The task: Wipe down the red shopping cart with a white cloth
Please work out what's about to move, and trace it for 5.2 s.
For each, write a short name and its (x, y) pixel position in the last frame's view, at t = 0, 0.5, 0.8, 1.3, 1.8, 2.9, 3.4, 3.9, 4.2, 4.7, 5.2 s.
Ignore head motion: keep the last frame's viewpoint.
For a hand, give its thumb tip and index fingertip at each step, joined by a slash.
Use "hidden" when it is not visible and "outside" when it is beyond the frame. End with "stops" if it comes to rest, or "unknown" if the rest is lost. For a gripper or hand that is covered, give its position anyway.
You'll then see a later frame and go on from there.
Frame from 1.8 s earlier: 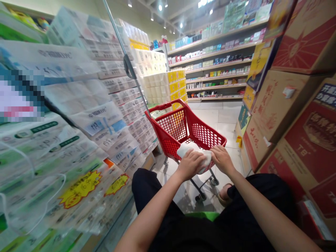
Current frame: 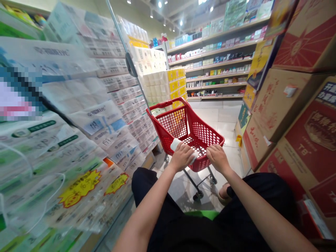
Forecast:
red shopping cart: (186, 134) (186, 134) (185, 133) (183, 134) (181, 137) (182, 137) (181, 138) stops
white cloth: (183, 150) (184, 151) (180, 147) (188, 147) (175, 145) (174, 144) (184, 149) (172, 145) (191, 152) (169, 143) (194, 153)
left hand: (195, 157)/(195, 154) (193, 159)/(192, 154) (190, 153)/(189, 148) (200, 151)/(197, 147) (186, 147)/(185, 145) (184, 145)/(183, 144) (196, 153)/(193, 148) (185, 147)/(183, 145) (201, 157)/(201, 150) (179, 145)/(178, 142) (206, 158)/(206, 151)

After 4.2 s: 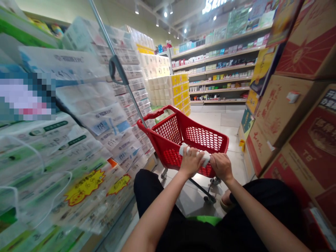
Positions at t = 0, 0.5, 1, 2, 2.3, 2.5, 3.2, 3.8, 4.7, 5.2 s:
white cloth: (194, 155) (173, 145) (197, 155) (181, 147) (196, 151) (198, 152) (202, 153) (184, 148) (200, 153) (208, 154)
left hand: (204, 160)/(204, 153) (182, 147)/(181, 145) (209, 162)/(209, 154) (178, 149)/(177, 140) (178, 148)/(178, 140) (180, 150)/(181, 141) (180, 150)/(180, 144) (179, 149)/(180, 144) (195, 149)/(195, 150) (191, 147)/(190, 151)
right hand: (212, 158)/(212, 162) (211, 158)/(211, 162) (214, 158)/(212, 159) (181, 148)/(185, 147) (200, 151)/(204, 151) (198, 151)/(202, 150) (203, 153)/(205, 152) (184, 147)/(187, 148) (201, 155)/(205, 155) (209, 152)/(208, 153)

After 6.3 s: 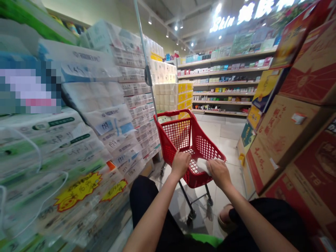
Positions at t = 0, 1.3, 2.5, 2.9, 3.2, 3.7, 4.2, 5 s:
white cloth: (204, 165) (208, 164) (191, 169) (208, 164) (199, 169) (197, 166) (198, 155) (202, 153)
left hand: (192, 158)/(192, 160) (197, 173)/(193, 168) (190, 173)/(191, 162) (192, 175)/(189, 161) (184, 161)/(182, 160) (190, 168)/(186, 171) (198, 172)/(189, 170) (203, 174)/(196, 172)
right hand: (208, 164)/(209, 167) (210, 166)/(208, 165) (188, 171)/(189, 169) (209, 168)/(208, 165) (198, 171)/(199, 169) (198, 168)/(195, 166) (201, 156)/(198, 154) (204, 154)/(200, 151)

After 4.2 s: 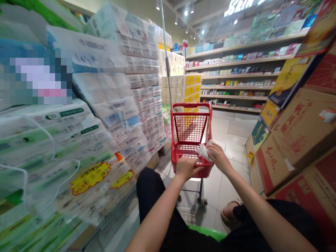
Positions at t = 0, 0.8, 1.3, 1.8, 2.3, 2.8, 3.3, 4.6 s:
white cloth: (205, 151) (209, 149) (209, 159) (214, 154) (209, 148) (207, 163) (212, 158) (217, 159)
left hand: (204, 168)/(195, 165) (209, 171)/(202, 167) (207, 169)/(201, 165) (209, 171)/(201, 166) (208, 171)/(201, 166) (207, 170)/(201, 166) (208, 173)/(201, 169) (208, 170)/(200, 166)
right hand: (208, 152)/(205, 150) (212, 150)/(207, 147) (211, 166)/(207, 159) (218, 157)/(214, 151) (213, 148)/(210, 145) (209, 169)/(205, 162) (213, 155)/(210, 153) (216, 159)/(217, 156)

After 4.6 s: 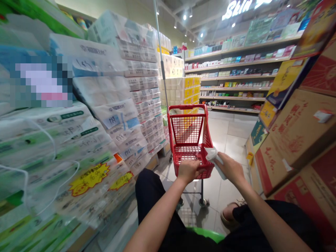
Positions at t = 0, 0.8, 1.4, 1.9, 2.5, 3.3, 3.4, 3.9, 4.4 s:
white cloth: (215, 160) (200, 165) (201, 164) (204, 165) (215, 160) (210, 158) (210, 162) (204, 167) (209, 148)
left hand: (205, 171)/(198, 167) (198, 167)/(196, 161) (200, 167)/(198, 162) (203, 169)/(199, 161) (205, 174)/(197, 170) (203, 175)/(195, 171) (204, 175)/(196, 171) (203, 175)/(196, 171) (202, 178)/(194, 174)
right hand: (213, 160)/(214, 157) (200, 169)/(200, 167) (201, 169)/(201, 164) (205, 169)/(207, 166) (214, 161)/(215, 158) (210, 160)/(212, 159) (210, 165)/(212, 164) (205, 168)/(207, 167) (207, 148)/(209, 146)

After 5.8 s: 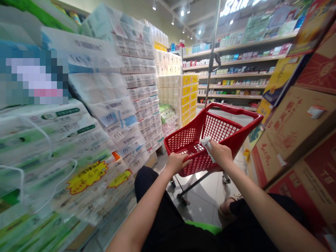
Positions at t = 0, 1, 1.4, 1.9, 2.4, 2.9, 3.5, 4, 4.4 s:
white cloth: (208, 147) (204, 145) (213, 144) (195, 149) (209, 144) (214, 143) (202, 147) (195, 145) (191, 152)
right hand: (208, 145)/(211, 144) (204, 146)/(206, 145) (212, 143)/(215, 142) (196, 150)/(198, 149) (208, 145)/(212, 144) (212, 144)/(215, 142) (201, 148)/(204, 147) (199, 148)/(193, 140) (197, 154)/(192, 149)

